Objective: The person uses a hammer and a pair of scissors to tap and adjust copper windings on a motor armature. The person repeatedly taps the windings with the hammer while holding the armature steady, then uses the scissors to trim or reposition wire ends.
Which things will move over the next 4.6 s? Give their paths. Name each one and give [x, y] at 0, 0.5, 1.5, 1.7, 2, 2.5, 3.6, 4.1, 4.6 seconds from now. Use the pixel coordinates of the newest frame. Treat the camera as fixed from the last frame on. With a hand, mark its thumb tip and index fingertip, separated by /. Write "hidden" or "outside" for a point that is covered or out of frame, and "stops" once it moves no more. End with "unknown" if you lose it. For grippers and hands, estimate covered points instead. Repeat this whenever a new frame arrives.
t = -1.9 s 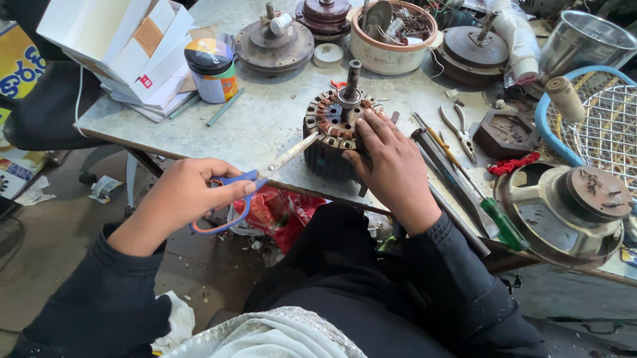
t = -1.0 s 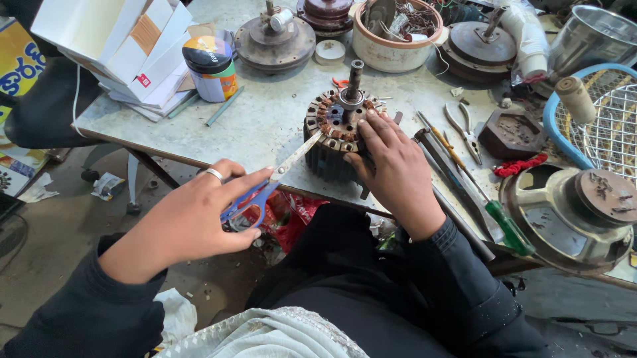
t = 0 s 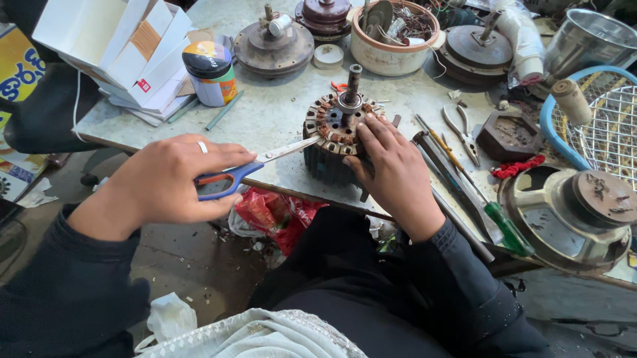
blue-handled scissors: [255, 164] [249, 160] [256, 158] [256, 160] [263, 161] [264, 163] [271, 169] stops
left hand: [229, 200]/[253, 159] [224, 194]/[247, 155] [229, 193]/[252, 158] [237, 191]/[255, 154] [240, 193]/[258, 157] [243, 191]/[258, 160] [249, 201]/[272, 168] [241, 214]/[272, 165] [235, 179]/[271, 168]
right hand: [348, 160]/[361, 122] [347, 160]/[359, 123] [346, 93]/[342, 91] [343, 96]/[343, 95] [342, 95]/[342, 94] [343, 95]/[343, 92] [341, 93]/[343, 95] stops

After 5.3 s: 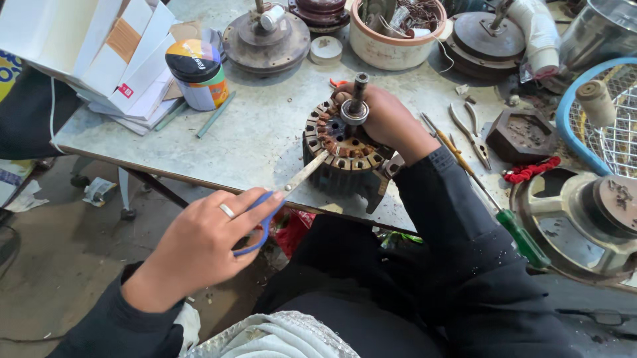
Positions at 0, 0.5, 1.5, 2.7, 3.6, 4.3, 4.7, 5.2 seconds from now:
blue-handled scissors: [280, 198] [251, 202] [282, 200] [292, 198] [291, 202] [236, 228] [289, 212] [308, 229]
left hand: [260, 236]/[280, 196] [221, 246]/[250, 203] [256, 245]/[279, 199] [265, 237]/[290, 193] [273, 230]/[285, 196] [209, 269]/[222, 234] [261, 235]/[277, 213] [282, 250]/[298, 229]
right hand: [339, 98]/[338, 95] [339, 99]/[340, 92] [342, 99]/[342, 96] [341, 105]/[341, 103] [342, 99]/[341, 93] [354, 89]/[348, 77] [345, 215]/[341, 201] [312, 277]/[291, 258]

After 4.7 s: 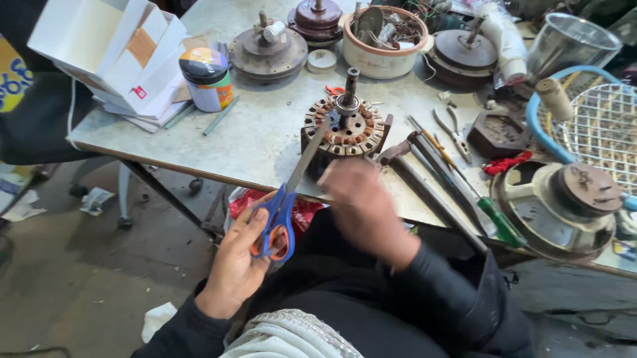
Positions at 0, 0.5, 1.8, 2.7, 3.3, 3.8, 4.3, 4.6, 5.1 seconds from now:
blue-handled scissors: [287, 195] [304, 207] [299, 204] [283, 186] [294, 191] [287, 174] [274, 168] [272, 167] [273, 173]
left hand: [261, 213]/[275, 197] [280, 228]/[295, 210] [298, 269]/[296, 216] [262, 223]/[268, 202] [282, 251]/[290, 231] [273, 214]/[275, 200] [234, 201]/[246, 172] [236, 198]/[228, 160] [246, 211]/[236, 191]
right hand: [338, 193]/[333, 178] [308, 248]/[289, 229] [313, 233]/[306, 215] [354, 117]/[367, 81] [338, 86]/[331, 81] [365, 98]/[367, 104] unknown

